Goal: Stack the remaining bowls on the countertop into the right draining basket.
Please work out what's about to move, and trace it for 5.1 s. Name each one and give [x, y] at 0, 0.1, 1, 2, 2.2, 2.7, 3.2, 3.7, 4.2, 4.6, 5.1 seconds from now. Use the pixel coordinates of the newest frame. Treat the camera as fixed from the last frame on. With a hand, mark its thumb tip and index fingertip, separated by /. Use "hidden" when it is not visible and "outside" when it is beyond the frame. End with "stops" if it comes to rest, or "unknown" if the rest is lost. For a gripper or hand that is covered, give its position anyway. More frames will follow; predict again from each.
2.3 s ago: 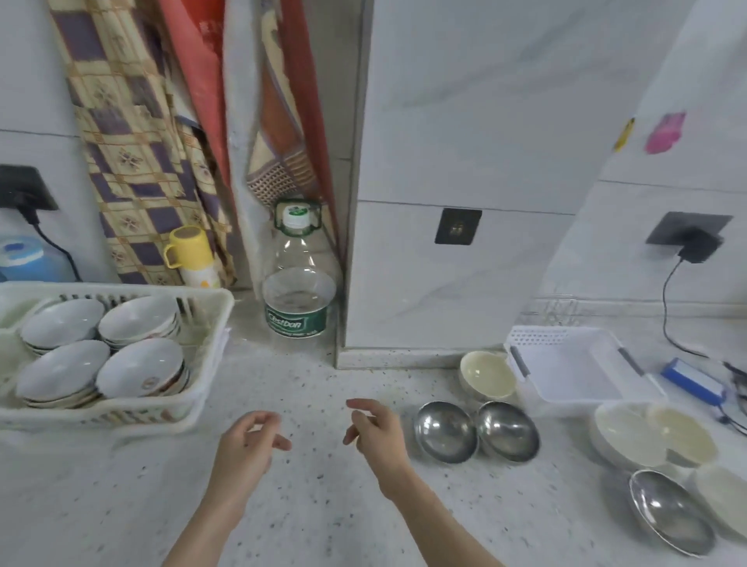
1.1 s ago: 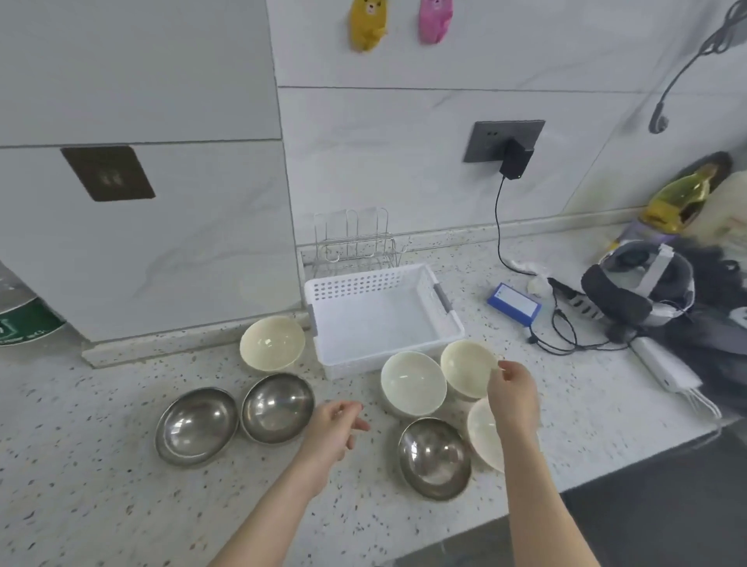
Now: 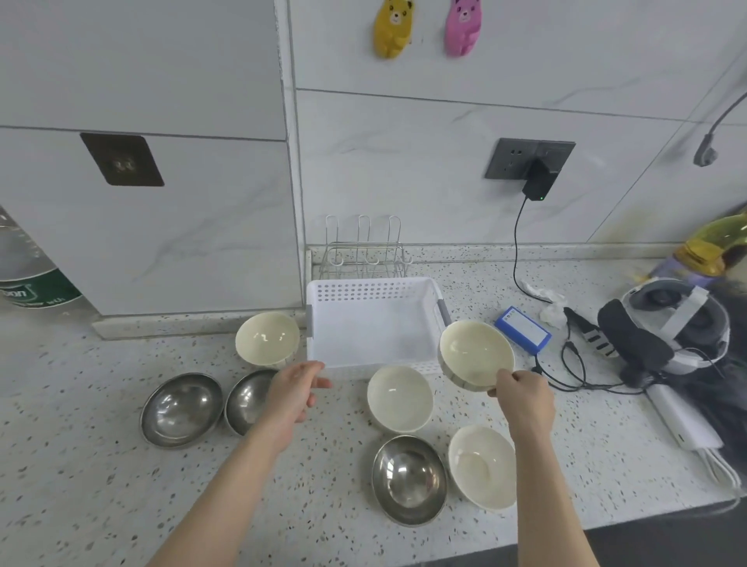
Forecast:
cream bowl with grid pattern: [476, 354] [464, 345] [384, 313] [416, 311] [413, 315] [408, 315] [403, 321] [402, 323] [398, 327] [400, 323] [404, 314]
cream bowl with grid pattern: [267, 340] [267, 340] [269, 342] [344, 313] [344, 313] [348, 312] [345, 312] [344, 315] [342, 315] stops
left hand: [321, 365]/[323, 364] [291, 350]/[296, 350] [240, 354]/[247, 354] [323, 310]/[319, 300] [324, 308]/[320, 303] [327, 303]/[323, 299] [350, 317]/[319, 289] [349, 337]/[313, 291] [346, 335]/[308, 299] [348, 332]/[312, 294] [322, 302]/[313, 305]
right hand: [505, 382]/[498, 396] [488, 371]/[474, 376] [402, 329]/[389, 339] [429, 331]/[415, 340] [426, 333]/[412, 341] [424, 332]/[411, 340] [423, 339]/[410, 348] [422, 340]/[411, 352] [421, 343]/[412, 354] [420, 342]/[409, 352] [420, 334]/[406, 342]

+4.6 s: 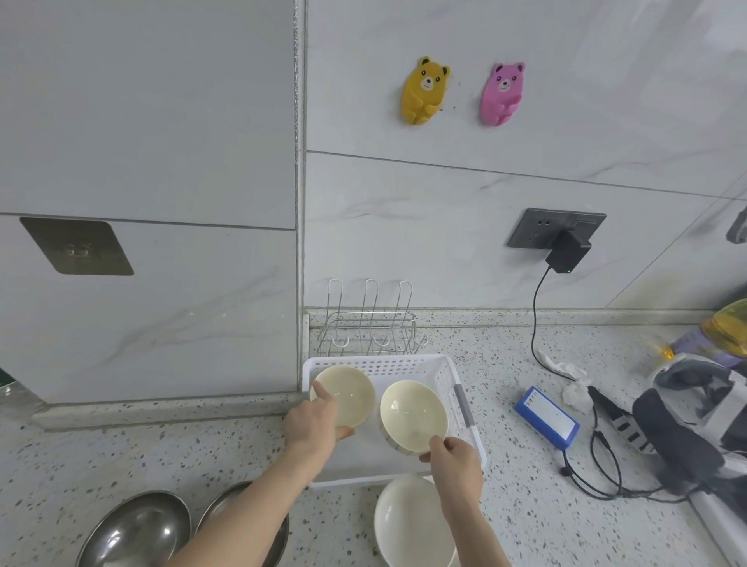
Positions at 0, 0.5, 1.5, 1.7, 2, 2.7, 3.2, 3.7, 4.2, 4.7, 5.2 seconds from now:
cream bowl with grid pattern: [413, 416] [418, 407] [345, 390] stops
cream bowl with grid pattern: [343, 396] [343, 397] [345, 422] stops
white ceramic bowl: [414, 524] [414, 524] [414, 524] [414, 524] [414, 524] [414, 524] [413, 526] [389, 527] [423, 434] [417, 397] [407, 393]
white ceramic bowl: outside outside outside outside outside outside outside outside [528, 475] [498, 388] [457, 372]
left hand: [351, 425]/[310, 374] [322, 394]/[311, 391] [326, 397]/[311, 366] [327, 397]/[313, 371] [326, 404]/[313, 376] [366, 514]/[360, 517] [383, 530]/[385, 535] [353, 550]/[356, 540] [400, 462]/[401, 456] [404, 420]/[409, 428] [405, 409]/[405, 419]
right hand: [437, 445]/[425, 458] [438, 437]/[421, 447] [376, 403]/[368, 420] [377, 401]/[368, 418] [368, 387]/[366, 410] [485, 492]/[487, 471] outside outside [572, 512]/[557, 508] [521, 419]/[513, 413] [481, 393]/[483, 368]

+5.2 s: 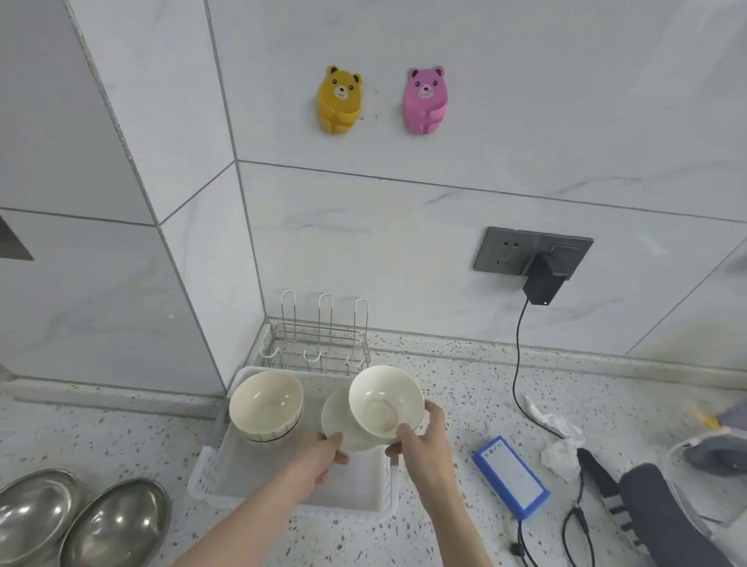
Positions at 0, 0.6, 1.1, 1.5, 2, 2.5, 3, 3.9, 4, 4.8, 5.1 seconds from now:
white ceramic bowl: [347, 419] [350, 443] stops
white ceramic bowl: [386, 402] [357, 408] stops
stainless steel bowl: [33, 517] [33, 517] [33, 517] [33, 517] [33, 517] [33, 517] [33, 517] [38, 507] [35, 498] [188, 442] [219, 452]
stainless steel bowl: [117, 526] [117, 526] [117, 526] [117, 526] [117, 526] [117, 526] [117, 526] [103, 530] [98, 524] [285, 489] [308, 507]
left hand: [336, 436]/[336, 447] [314, 407]/[322, 417] [334, 418]/[325, 413] [334, 420]/[334, 423] [337, 424]/[335, 427] [233, 461]/[242, 457] [6, 549]/[22, 557] outside outside [153, 464]/[151, 412] [184, 462]/[187, 416]
right hand: [402, 429]/[416, 401] [376, 428]/[386, 402] [378, 424]/[390, 404] [377, 420]/[398, 403] [376, 424]/[394, 405] [339, 474]/[335, 446] [180, 550]/[185, 525] [129, 548]/[162, 507] [132, 538]/[161, 498] [347, 479]/[344, 467] [372, 472]/[372, 488]

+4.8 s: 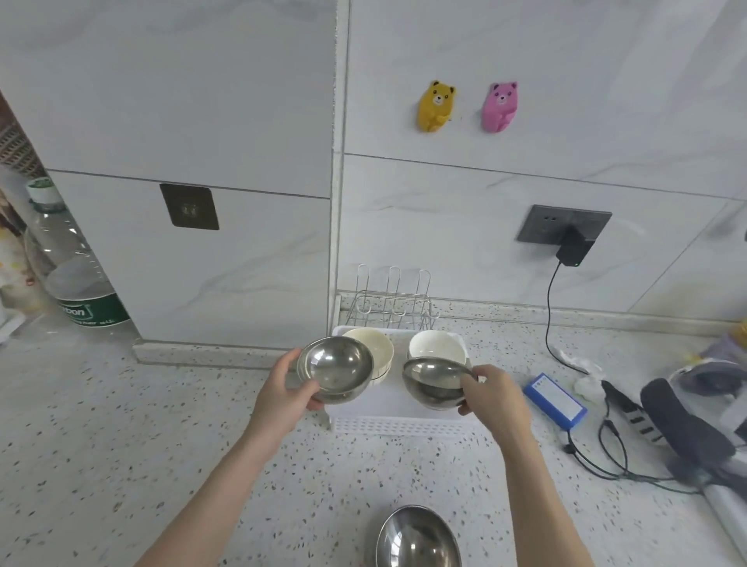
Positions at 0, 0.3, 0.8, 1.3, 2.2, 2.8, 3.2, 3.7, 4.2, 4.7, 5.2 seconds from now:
stainless steel bowl: [336, 368] [356, 377] [371, 393] [380, 395] [372, 400] stops
stainless steel bowl: [438, 382] [444, 401] [436, 397] [433, 401] [429, 402] [433, 402] stops
stainless steel bowl: [417, 540] [417, 540] [417, 540] [417, 540] [417, 540] [417, 540] [420, 559] [417, 510] [380, 407] [378, 390] [398, 360]
left hand: [321, 381]/[306, 347] [339, 381]/[327, 352] [350, 377]/[346, 372] [359, 381]/[356, 389] [352, 388]/[346, 397] [359, 381]/[354, 379] [406, 536]/[392, 528] [382, 498]/[389, 497] [350, 414]/[352, 421] [352, 370]/[353, 396] [349, 397]/[357, 377]
right hand: [468, 382]/[459, 377] [476, 384]/[474, 397] [469, 383]/[460, 392] [458, 388]/[451, 400] [458, 392]/[453, 405] [462, 406]/[462, 392] [460, 482]/[455, 472] [461, 470]/[452, 456] [413, 418]/[409, 395] [406, 385]/[407, 383] [422, 349]/[428, 350]

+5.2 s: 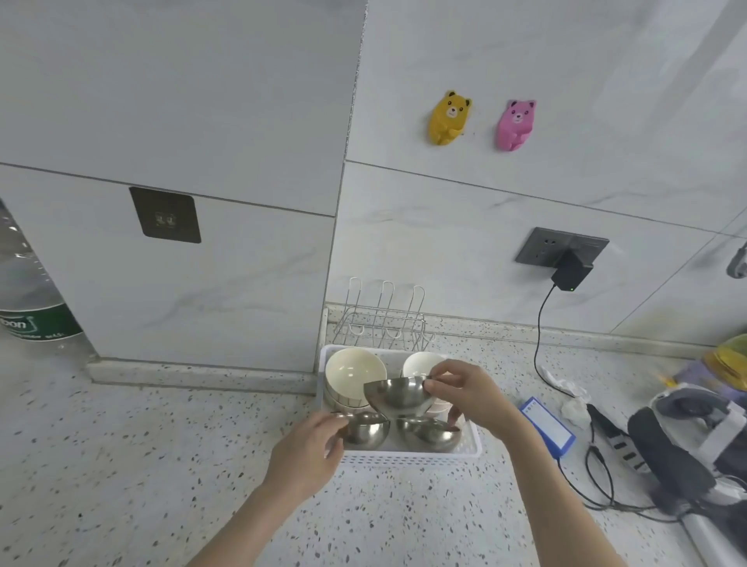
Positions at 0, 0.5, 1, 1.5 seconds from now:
stainless steel bowl: [399, 396] [365, 395] [361, 392] [362, 411]
left hand: [341, 431]/[349, 407] [337, 396]/[333, 369] [354, 400]/[341, 373] [344, 417]/[347, 398]
right hand: [424, 383]/[430, 383] [390, 374]/[394, 383] [378, 375]/[386, 380] [373, 406]/[375, 406]

